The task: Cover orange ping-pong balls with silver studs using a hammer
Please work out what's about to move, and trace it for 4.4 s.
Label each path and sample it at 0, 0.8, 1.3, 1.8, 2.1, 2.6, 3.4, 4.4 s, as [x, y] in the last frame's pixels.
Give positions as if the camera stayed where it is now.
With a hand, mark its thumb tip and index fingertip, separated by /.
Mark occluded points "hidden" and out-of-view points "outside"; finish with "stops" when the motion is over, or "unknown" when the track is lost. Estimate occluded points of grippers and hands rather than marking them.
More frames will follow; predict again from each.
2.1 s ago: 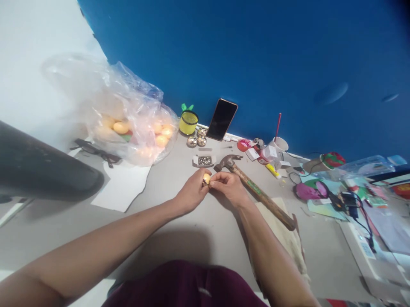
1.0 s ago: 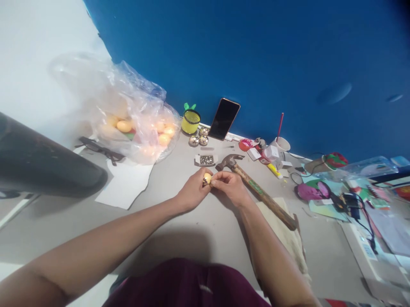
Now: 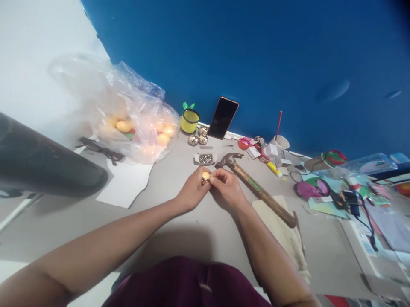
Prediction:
orange ping-pong ball partly covered in silver studs: [206, 177] [207, 177] [205, 176] [204, 173] [205, 173] [204, 174] stops
claw hammer with wooden handle: [256, 187] [256, 187] [256, 187] [256, 187] [258, 190] [260, 183] [255, 173] [252, 176]
left hand: [211, 182]/[210, 178] [214, 184]/[214, 178] [212, 178]/[214, 175] [206, 170]/[211, 166] [210, 175]/[213, 168] [212, 182]/[210, 170] stops
right hand: [209, 179]/[212, 181] [213, 171]/[215, 181] [212, 171]/[216, 180] [210, 175]/[211, 175] [232, 166]/[235, 161] [236, 162]/[239, 160] [231, 166]/[235, 158] [231, 165]/[233, 155]

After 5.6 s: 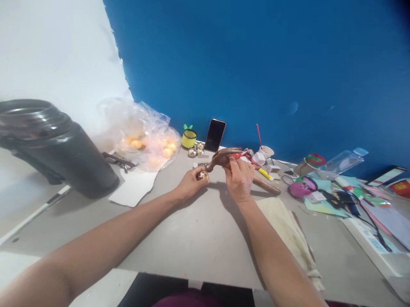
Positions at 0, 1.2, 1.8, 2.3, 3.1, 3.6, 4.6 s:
claw hammer with wooden handle: [246, 173] [249, 170] [250, 172] [243, 174] [260, 178] [254, 180] [255, 181]
left hand: [210, 182]/[210, 173] [203, 183]/[208, 173] [207, 181]/[207, 172] [202, 182]/[204, 177] [208, 176]/[206, 168] [209, 174]/[206, 177] [213, 180]/[213, 172]
right hand: [225, 164]/[227, 157] [225, 164]/[227, 158] [226, 164]/[227, 157] [221, 166]/[219, 162] [237, 167]/[236, 161] [232, 170]/[231, 164] [227, 170]/[223, 172]

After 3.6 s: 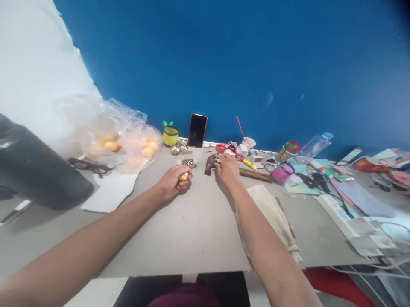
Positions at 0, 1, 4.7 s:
orange ping-pong ball partly covered in silver studs: [184, 177] [192, 175] hidden
left hand: [191, 170]/[190, 174] [197, 176]/[197, 168] unknown
right hand: [217, 164]/[216, 159] [212, 165]/[208, 167] [186, 163]/[186, 171]

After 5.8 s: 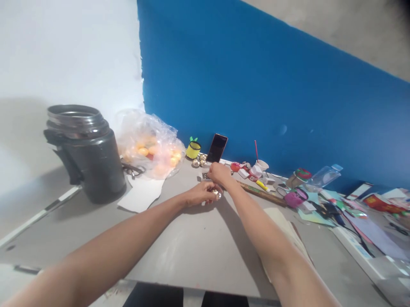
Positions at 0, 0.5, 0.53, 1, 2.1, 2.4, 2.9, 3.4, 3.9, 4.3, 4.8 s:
left hand: [218, 200]/[222, 195] [219, 199]/[222, 195] [218, 199]/[222, 195] [220, 193]/[223, 185] [222, 192]/[221, 184] [221, 193]/[221, 183] [221, 192]/[221, 184] [222, 192]/[222, 183] stops
right hand: [213, 173]/[212, 173] [210, 174]/[209, 175] [210, 173]/[210, 175] [224, 182]/[226, 185] [227, 188]/[226, 188] stops

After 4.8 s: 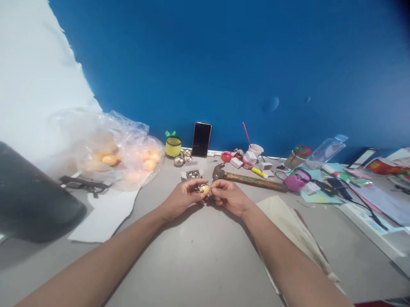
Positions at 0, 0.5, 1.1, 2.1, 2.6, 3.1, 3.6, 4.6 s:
left hand: [210, 194]/[208, 183] [211, 196]/[208, 185] [211, 199]/[209, 187] [209, 202]/[209, 194] [208, 204]/[211, 198] [208, 203]/[211, 197] [209, 204]/[212, 198] [209, 200]/[209, 190]
right hand: [212, 191]/[213, 191] [208, 193]/[210, 192] [208, 194]/[210, 194] [207, 196]/[209, 195] [206, 196]/[209, 196] [205, 197]/[208, 197] [205, 199]/[208, 197] [211, 187]/[213, 189]

